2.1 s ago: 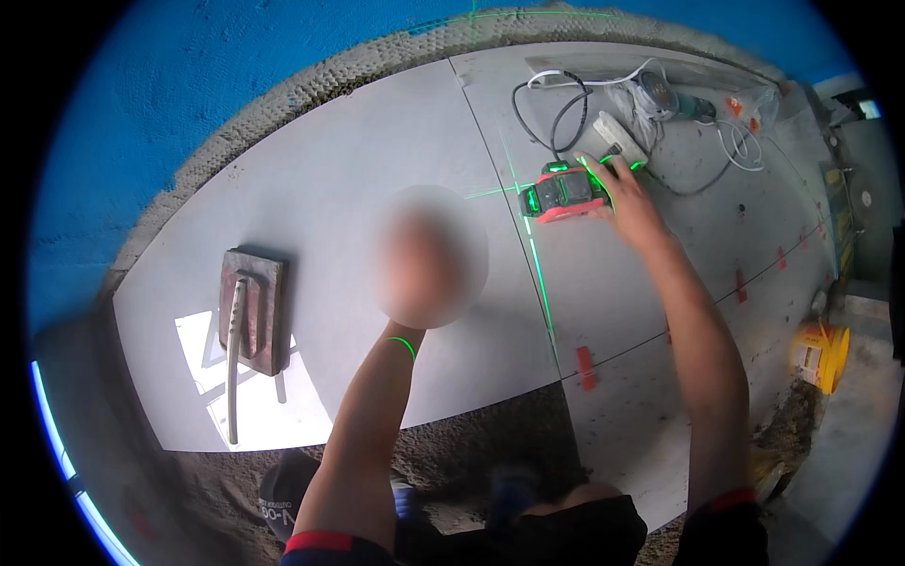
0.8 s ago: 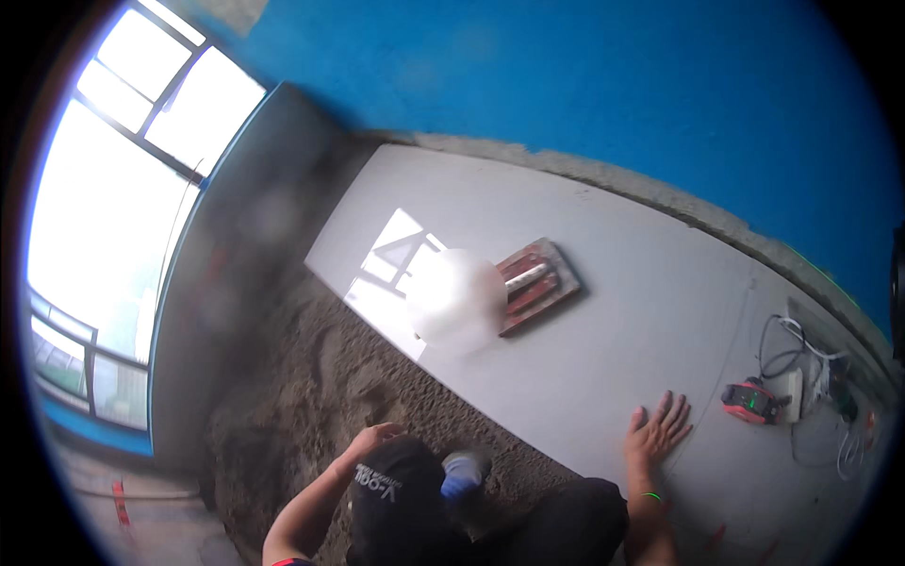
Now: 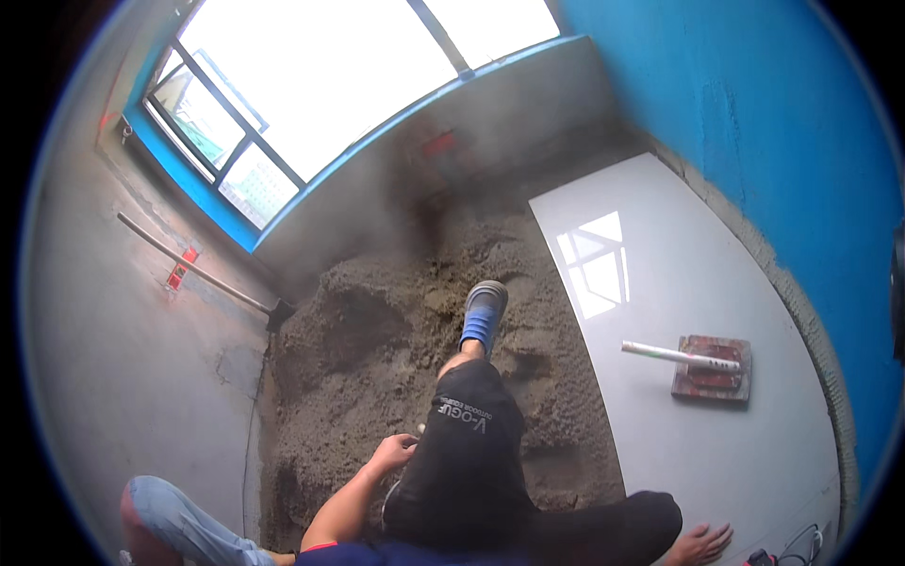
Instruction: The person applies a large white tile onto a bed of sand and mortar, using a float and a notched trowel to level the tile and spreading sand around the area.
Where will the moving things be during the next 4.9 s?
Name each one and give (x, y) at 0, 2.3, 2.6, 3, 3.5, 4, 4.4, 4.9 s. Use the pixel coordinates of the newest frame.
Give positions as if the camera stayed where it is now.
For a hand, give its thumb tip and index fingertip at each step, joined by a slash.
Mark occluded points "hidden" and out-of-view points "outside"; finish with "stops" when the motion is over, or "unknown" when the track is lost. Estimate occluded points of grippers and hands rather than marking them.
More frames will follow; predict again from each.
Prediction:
red and grey tile beating float with white handle: (710, 369) (721, 428) (741, 425) (737, 429) (733, 433) (670, 368) (671, 372) (668, 354)
blue tape roll with upright steel ruler: hidden (562, 190) (574, 225) (596, 210) (595, 207) (596, 204) (495, 226) (485, 229)
left hand: (417, 446)/(415, 440) (556, 187)/(555, 182) (574, 228)/(574, 223) (594, 216)/(594, 205) (563, 223)/(554, 209) (594, 224)/(598, 215) (507, 243)/(505, 236) (538, 253)/(531, 245)
right hand: (712, 525)/(731, 525) (674, 468)/(694, 481) (708, 477)/(720, 483) unknown

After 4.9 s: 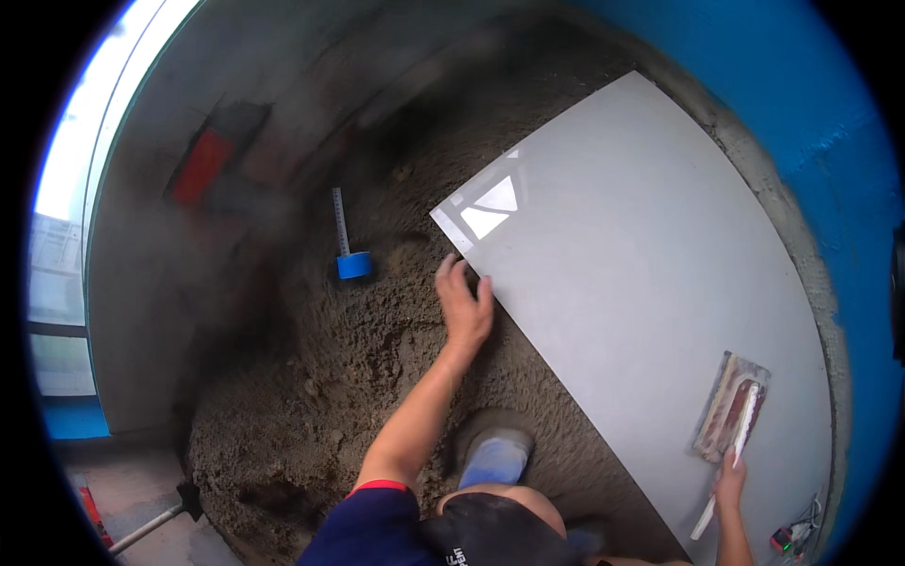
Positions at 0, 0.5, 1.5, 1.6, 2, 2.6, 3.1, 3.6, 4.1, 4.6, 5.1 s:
red and grey tile beating float with white handle: (733, 409) (604, 332) (593, 168) (567, 182) (705, 243) (613, 189) (553, 137) (592, 141) (661, 156) (661, 184) (477, 155)
left hand: (486, 280)/(463, 263) (521, 273)/(496, 252) (518, 284)/(488, 259) (518, 285)/(488, 260) (534, 286)/(503, 254) stops
right hand: (731, 451)/(724, 464) (677, 375)/(691, 375) (668, 219)/(675, 233) (666, 242)/(673, 253) (727, 261)/(727, 289) (661, 226)/(669, 238) (641, 180)/(651, 202) (631, 148)/(642, 187) (679, 152)/(691, 186) (682, 193)/(697, 220) (586, 182)/(611, 208)

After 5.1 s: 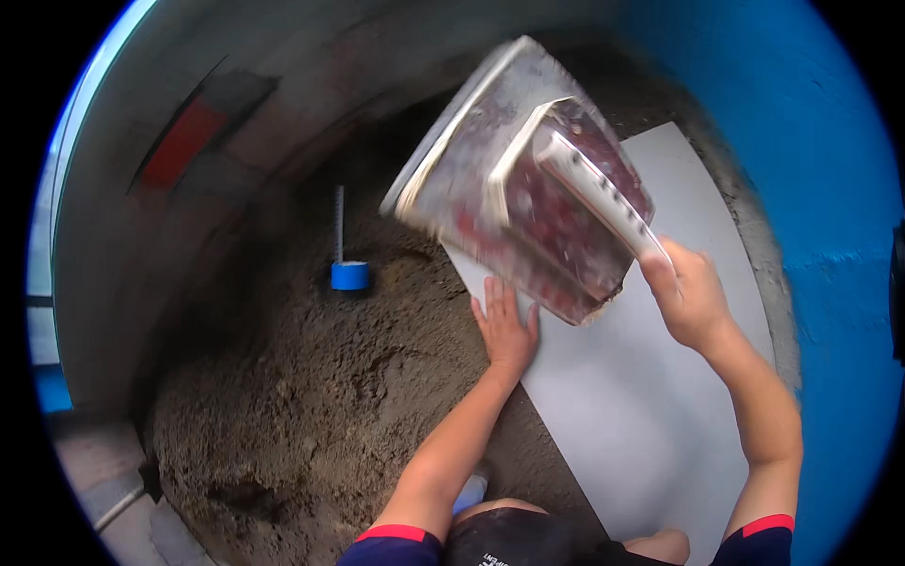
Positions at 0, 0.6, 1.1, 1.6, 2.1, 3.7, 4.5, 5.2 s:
red and grey tile beating float with white handle: (530, 184) (618, 206) (723, 304) (764, 333) (773, 402) (720, 479) (740, 503) (736, 463)
left hand: (535, 311)/(511, 287) (531, 310)/(511, 288) (540, 291)/(522, 266) (669, 275)/(675, 229) (674, 272)/(673, 230) (614, 392)/(609, 357) (614, 382)/(608, 346) (620, 371)/(615, 335)
right hand: (647, 256)/(652, 275) (692, 280)/(691, 291) (735, 326)/(725, 336) (772, 349)/(743, 369) (774, 418)/(754, 426) (705, 509)/(682, 511) (715, 538)/(701, 528) (723, 479)/(701, 477)

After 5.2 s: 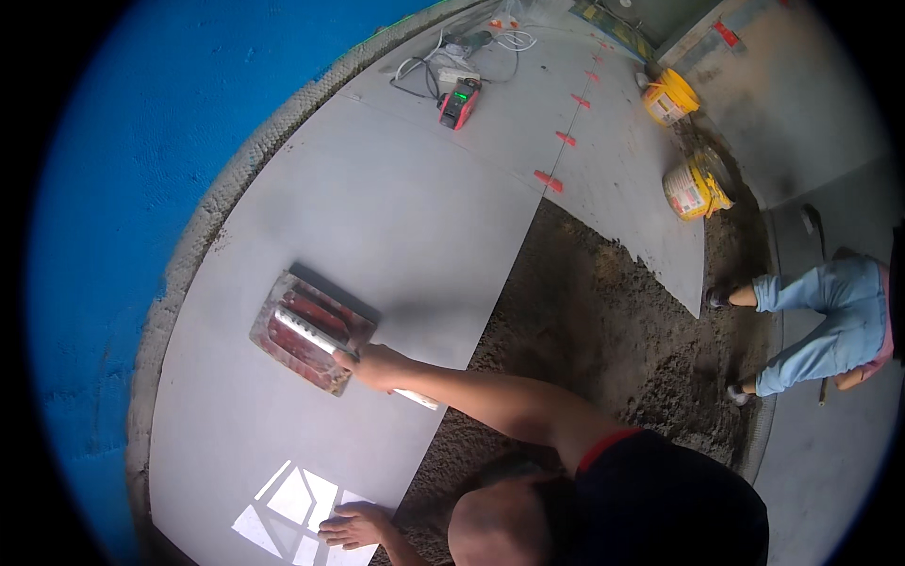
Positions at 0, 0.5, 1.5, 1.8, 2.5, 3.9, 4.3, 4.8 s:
red and grey tile beating float with white handle: (314, 331) (385, 339) (343, 246) (258, 262) (308, 340) (240, 460) outside (205, 547)
left hand: (336, 507)/(319, 524) (322, 482)/(300, 500) (327, 466)/(302, 484) (322, 463)/(299, 482) (324, 534)/(291, 533) (334, 562)/outside (333, 561)/outside (326, 556)/(311, 564)
right hand: (335, 356)/(359, 349) (478, 392)/(473, 374) (426, 282)/(443, 296) (290, 261)/(316, 262) (331, 343)/(362, 335) (245, 456)/(267, 429) outside (191, 541)/(208, 525)

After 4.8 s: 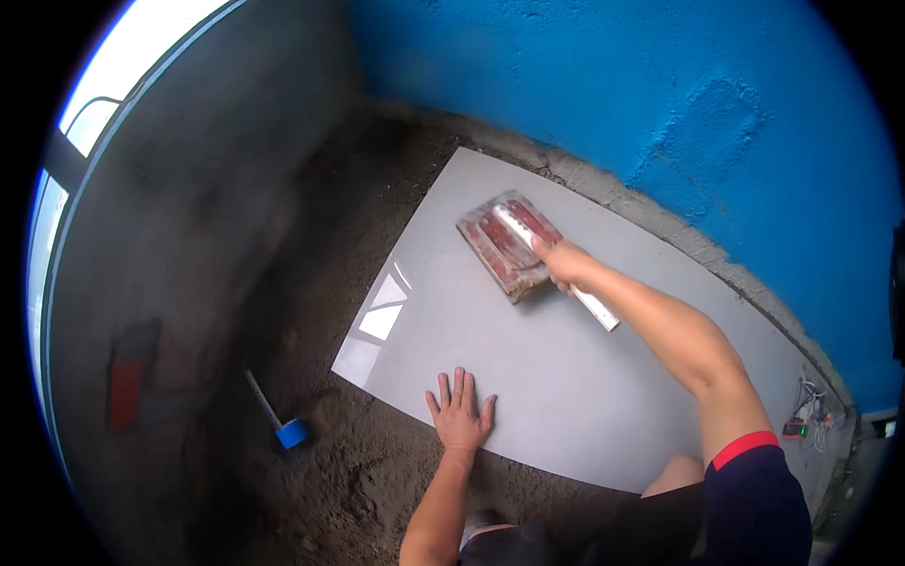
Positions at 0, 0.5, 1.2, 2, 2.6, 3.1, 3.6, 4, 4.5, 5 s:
red and grey tile beating float with white handle: (513, 245) (482, 293) (403, 310) (637, 321) (693, 424) (691, 425) (687, 426) (686, 428) stops
blue tape roll with upright steel ruler: (290, 432) (290, 432) (290, 432) (290, 432) (286, 430) (363, 351) (363, 354) (434, 319) (483, 197) (499, 183)
left hand: (491, 392)/(469, 369) (492, 394)/(474, 372) (461, 403)/(449, 389) (451, 403)/(440, 390) (301, 434)/(286, 436) (372, 352)/(353, 354) (368, 352)/(347, 354) (430, 325)/(412, 318) (471, 211)/(459, 200) (480, 193)/(462, 174)
right hand: (531, 232)/(547, 264) (512, 284)/(536, 302) (448, 300)/(490, 325) (669, 337)/(677, 362) (710, 449)/(696, 467) (707, 453)/(692, 463) (702, 451)/(688, 467) (699, 456)/(691, 478) (698, 466)/(689, 483) (696, 466)/(689, 477)

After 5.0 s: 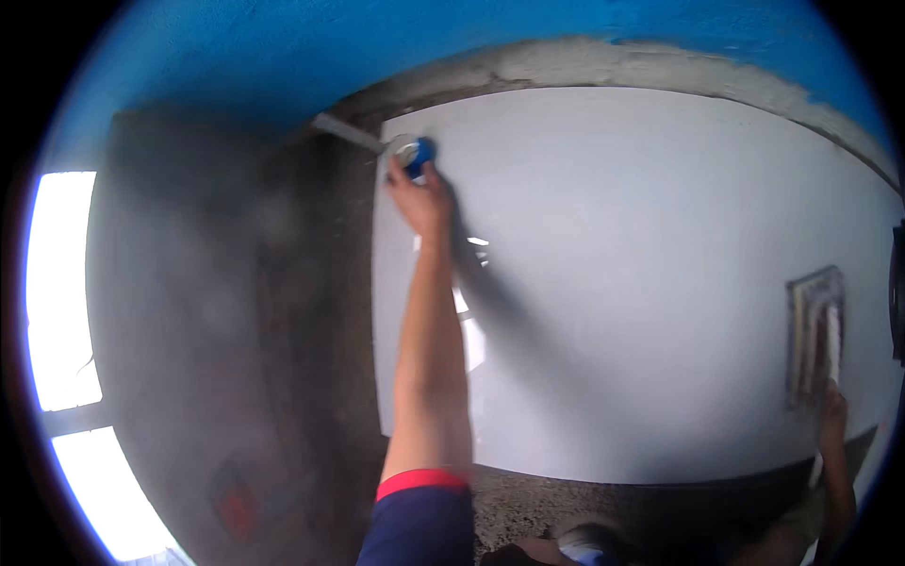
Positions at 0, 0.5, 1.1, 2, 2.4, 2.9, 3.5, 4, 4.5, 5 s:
red and grey tile beating float with white handle: (814, 338) (807, 338) (768, 354) (388, 453) (618, 329) (748, 373) (765, 349) (812, 349) (836, 299) (864, 279)
blue tape roll with upright steel ruler: (410, 156) (400, 224) (405, 187) stops
left hand: (426, 165)/(393, 158) (426, 219)/(387, 214) (491, 438)/(455, 429) (500, 441)/(459, 444) (515, 443)/(476, 439) (487, 490)/(452, 490) (636, 330)/(604, 285) (667, 319)/(635, 296) (668, 306)/(631, 287) (663, 304)/(626, 285)
right hand: (830, 387)/(824, 395) (821, 383)/(812, 407) (811, 380)/(810, 379) (448, 482)/(541, 465) (670, 345)/(702, 332) (791, 397)/(797, 379) (776, 382)/(761, 403) (818, 409)/(801, 425) (843, 341)/(823, 358) (872, 308)/(851, 333)

